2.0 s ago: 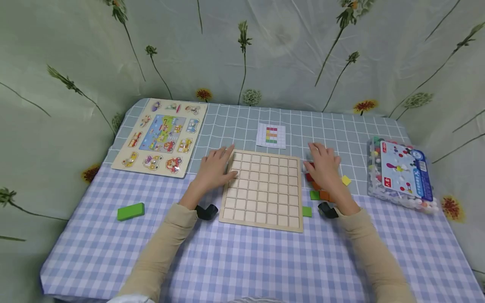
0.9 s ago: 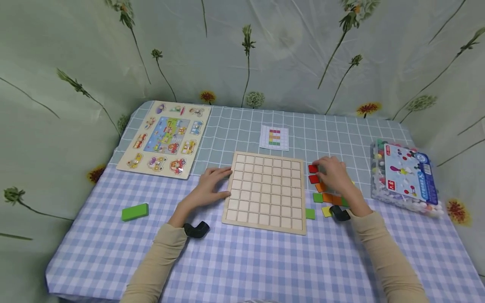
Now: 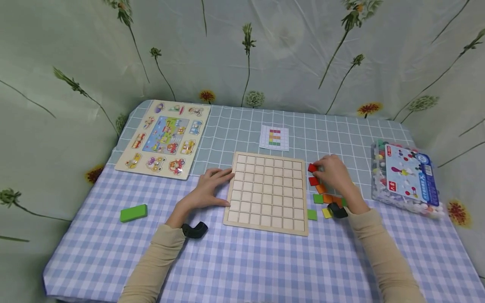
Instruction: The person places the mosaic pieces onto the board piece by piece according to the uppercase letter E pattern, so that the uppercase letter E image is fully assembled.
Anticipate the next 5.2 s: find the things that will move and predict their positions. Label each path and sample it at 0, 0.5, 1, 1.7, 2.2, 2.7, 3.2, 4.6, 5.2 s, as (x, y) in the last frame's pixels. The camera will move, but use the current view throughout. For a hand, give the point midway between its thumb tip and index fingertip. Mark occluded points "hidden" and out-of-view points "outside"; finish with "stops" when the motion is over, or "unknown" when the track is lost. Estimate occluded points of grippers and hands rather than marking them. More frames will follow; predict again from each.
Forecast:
red square tile: (312, 167) (296, 168) (277, 165) (263, 169) stops
red square tile: (314, 181) (314, 181) (314, 181) (314, 181) (314, 181) (314, 181) (314, 181) (311, 178) (289, 171)
right hand: (314, 169) (296, 168) (276, 167) (261, 170) (259, 170) (278, 169) (306, 172) (310, 180) (286, 173)

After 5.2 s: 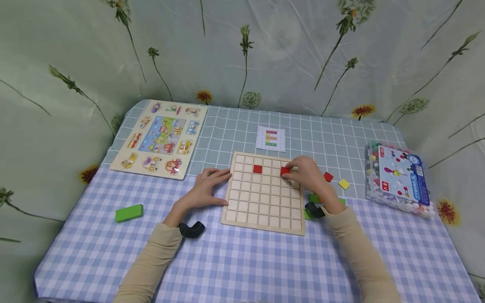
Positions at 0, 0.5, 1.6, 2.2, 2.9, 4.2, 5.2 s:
red square tile: (285, 171) (272, 170) (266, 169) stops
red square tile: (328, 177) (328, 177) (328, 177) (328, 177) (328, 177) (314, 171) (279, 171)
right hand: (282, 173) (269, 171) (263, 172) (293, 171) (322, 175) (314, 172) (277, 172)

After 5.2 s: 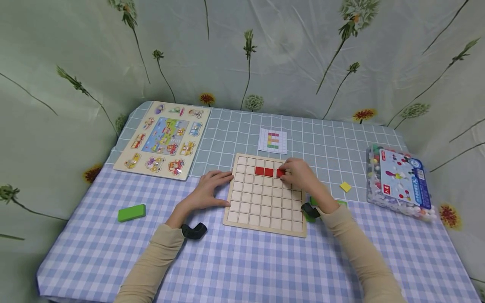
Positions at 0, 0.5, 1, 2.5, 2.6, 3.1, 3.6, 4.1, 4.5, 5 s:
yellow square tile: (346, 187) (346, 187) (346, 187) (346, 187) (346, 187) (345, 185) (344, 185) (331, 181) (311, 178) (286, 176)
right hand: (278, 174) (276, 174) (274, 174) (339, 182) (341, 183) (345, 185) (343, 186) (330, 182) (309, 178) (283, 177)

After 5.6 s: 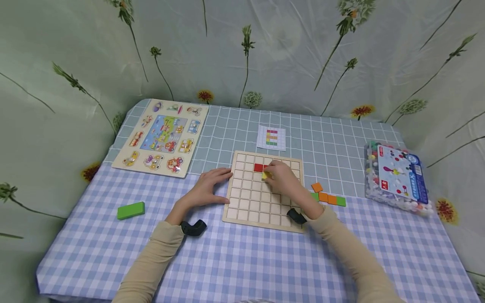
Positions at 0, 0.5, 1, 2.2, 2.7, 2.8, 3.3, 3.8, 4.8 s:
orange square tile: (317, 188) (317, 188) (317, 188) hidden (316, 186) (316, 186) (315, 187) (313, 185) (270, 184)
right hand: (262, 176) (255, 177) (253, 176) (309, 181) (316, 185) (317, 185) (315, 188) (312, 186) (268, 186)

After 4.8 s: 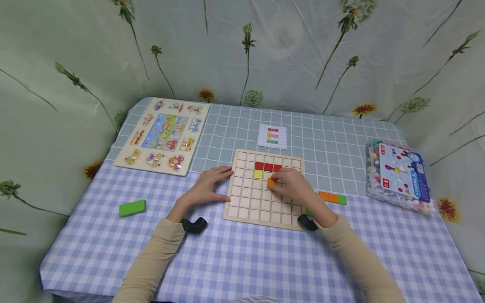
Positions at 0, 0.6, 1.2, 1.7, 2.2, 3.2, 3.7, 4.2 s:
orange square tile: (271, 183) (261, 183) stops
orange square tile: (324, 196) (324, 196) (324, 196) (324, 196) (324, 196) (323, 195) (323, 195) (313, 187)
right hand: (269, 184) (259, 185) (254, 184) (262, 181) (289, 184) (323, 195) (322, 196) (312, 190)

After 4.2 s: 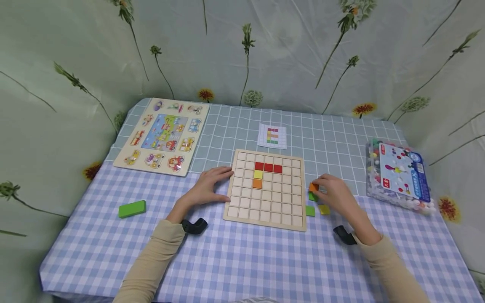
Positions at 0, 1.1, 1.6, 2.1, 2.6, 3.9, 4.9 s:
orange square tile: (313, 187) (270, 182) (267, 184) stops
right hand: (312, 190) (267, 183) (265, 185) (263, 186) (275, 187) (330, 195) (331, 200)

